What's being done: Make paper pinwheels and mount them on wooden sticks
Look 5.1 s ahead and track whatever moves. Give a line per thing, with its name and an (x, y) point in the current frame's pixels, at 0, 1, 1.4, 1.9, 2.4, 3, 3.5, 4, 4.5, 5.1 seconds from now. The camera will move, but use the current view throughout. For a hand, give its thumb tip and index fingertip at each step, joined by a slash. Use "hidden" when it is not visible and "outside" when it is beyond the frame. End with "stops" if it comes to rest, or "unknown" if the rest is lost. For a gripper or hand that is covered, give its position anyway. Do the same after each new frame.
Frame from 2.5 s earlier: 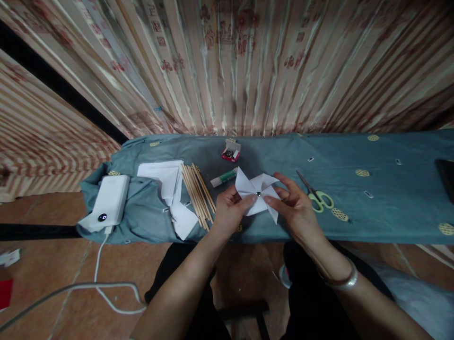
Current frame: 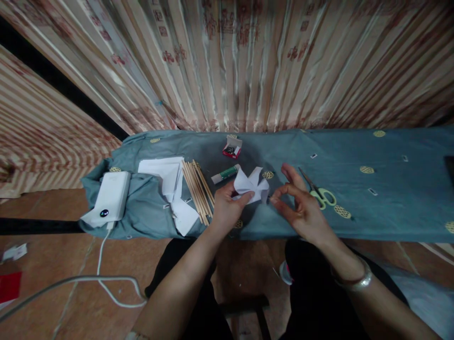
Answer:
white paper pinwheel: (252, 186) (255, 189) (257, 189) (257, 190) (248, 183) (249, 183) (263, 190) (263, 191) stops
left hand: (256, 193)/(253, 186) (264, 196)/(260, 192) (266, 196)/(262, 194) (267, 197)/(263, 195) (253, 188)/(249, 186) (254, 187)/(249, 184) (273, 196)/(267, 196) (276, 198)/(269, 197) (275, 199)/(270, 197) (279, 201)/(272, 196)
right hand: (271, 200)/(273, 201) (266, 200)/(267, 201) (268, 200)/(269, 201) (267, 199)/(269, 202) (290, 185)/(287, 184) (276, 196)/(271, 197) (274, 201)/(271, 200) stops

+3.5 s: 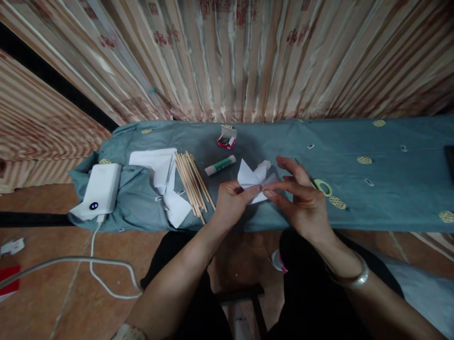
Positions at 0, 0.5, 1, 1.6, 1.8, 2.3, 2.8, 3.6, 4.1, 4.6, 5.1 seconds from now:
right hand: (266, 192)/(263, 191) (268, 191)/(267, 189) (268, 191)/(266, 189) (268, 191)/(267, 190) (265, 192)/(265, 190) (262, 188)/(273, 164) (261, 185)/(269, 164) (261, 183)/(269, 162) (260, 183)/(267, 165) (259, 183)/(267, 167) (258, 183)/(265, 170)

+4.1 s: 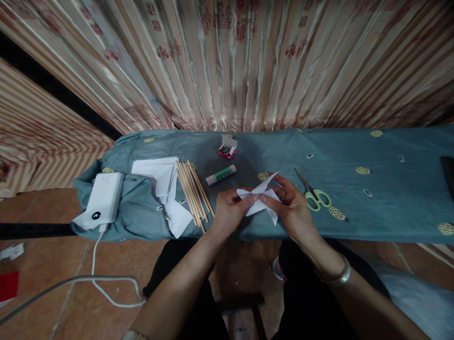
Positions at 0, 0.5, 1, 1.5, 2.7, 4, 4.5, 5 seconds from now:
white paper pinwheel: (259, 196) (259, 197) (258, 195) (256, 197) (267, 197) (284, 192) (293, 194) (284, 210)
wooden stick: hidden hidden hidden hidden (197, 207) (244, 222) (241, 219) (237, 216)
metal thumbtack: hidden hidden (259, 195) (256, 198) (268, 197) (285, 192) (294, 194) (285, 211)
left hand: (262, 195)/(258, 196) (259, 195)/(256, 200) (259, 197)/(257, 192) (262, 201)/(257, 194) (202, 200)/(211, 193) (250, 238)/(256, 235) (242, 205)/(230, 199) (245, 203)/(244, 203)
right hand: (260, 196)/(267, 176) (259, 196)/(267, 179) (258, 196)/(265, 182) (256, 198)/(261, 184) (268, 197)/(272, 185) (284, 192)/(291, 182) (294, 194)/(298, 184) (288, 213)/(294, 189)

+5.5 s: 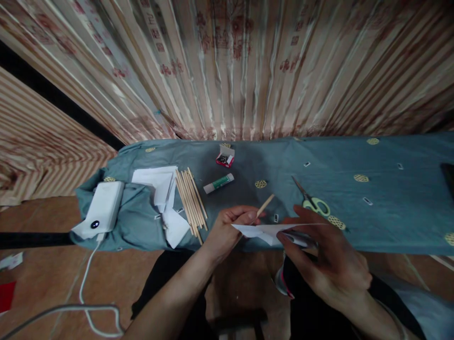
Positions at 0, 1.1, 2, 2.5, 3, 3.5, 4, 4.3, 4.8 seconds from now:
white paper pinwheel: (273, 232) (281, 243) (276, 217) (270, 208) (269, 208) (269, 205) (268, 207) (268, 207) (277, 196)
wooden stick: (254, 217) (265, 230) (251, 240) (244, 245) (242, 241) (254, 244) (253, 242) (254, 240) (259, 229)
metal thumbtack: hidden hidden hidden (272, 209) (271, 208) (270, 205) (268, 206) (268, 206) (278, 194)
left hand: (261, 213)/(263, 215) (271, 229)/(269, 234) (267, 225)/(266, 226) (271, 228)/(266, 230) (265, 227)/(264, 225) (271, 228)/(270, 226) (268, 223)/(268, 227) (267, 223)/(266, 226) (269, 226)/(267, 223)
right hand: (285, 236)/(291, 211) (294, 244)/(284, 229) (280, 219)/(287, 197) (272, 210)/(277, 196) (271, 209)/(276, 195) (271, 206)/(275, 196) (269, 206)/(270, 194) (267, 208)/(269, 196) (277, 194)/(280, 187)

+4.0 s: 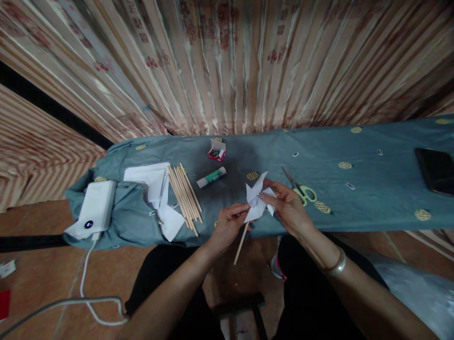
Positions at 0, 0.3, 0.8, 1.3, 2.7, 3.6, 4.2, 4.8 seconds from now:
white paper pinwheel: (258, 196) (257, 197) (266, 185) (263, 191) (254, 209) stops
wooden stick: (245, 230) (246, 228) (250, 218) (255, 228) (247, 249) (248, 249) (250, 249) (254, 250)
metal thumbtack: (258, 195) (257, 196) (267, 184) (263, 188) (254, 208) stops
left hand: (258, 212)/(259, 215) (257, 212)/(257, 214) (260, 214)/(258, 212) (263, 226)/(261, 222) (255, 247)/(253, 242) (254, 246)/(253, 242) (259, 248)/(256, 244) (262, 246)/(258, 245)
right hand: (258, 195)/(260, 184) (256, 197)/(259, 186) (265, 183)/(269, 177) (262, 190)/(264, 183) (254, 210)/(256, 203) stops

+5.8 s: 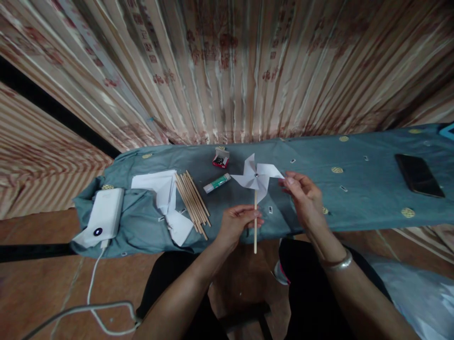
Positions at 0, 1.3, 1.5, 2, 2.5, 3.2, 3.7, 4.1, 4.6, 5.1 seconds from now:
white paper pinwheel: (255, 176) (273, 172) (272, 171) (274, 172) (269, 170) (267, 169) (265, 168) (266, 169) (269, 172) (284, 177)
wooden stick: (255, 213) (266, 205) (265, 203) (267, 204) (265, 202) (263, 200) (263, 200) (265, 201) (266, 205) (276, 213)
metal thumbtack: (255, 175) (274, 172) (273, 171) (275, 172) (269, 171) (266, 169) (264, 168) (265, 170) (269, 172) (283, 177)
left hand: (264, 211)/(259, 209) (275, 204)/(268, 203) (274, 202)/(267, 200) (277, 204)/(269, 202) (274, 202)/(267, 200) (271, 201)/(264, 198) (270, 202)/(264, 198) (272, 203)/(265, 200) (274, 207)/(268, 202) (286, 215)/(276, 208)
right hand: (284, 178)/(285, 175) (299, 173)/(297, 170) (300, 173)/(297, 172) (283, 182)/(283, 180) (285, 179)/(280, 182) (286, 182)/(286, 183) (274, 188)/(275, 193) (267, 192)/(270, 198) (302, 173)/(304, 183) (299, 182)/(297, 194)

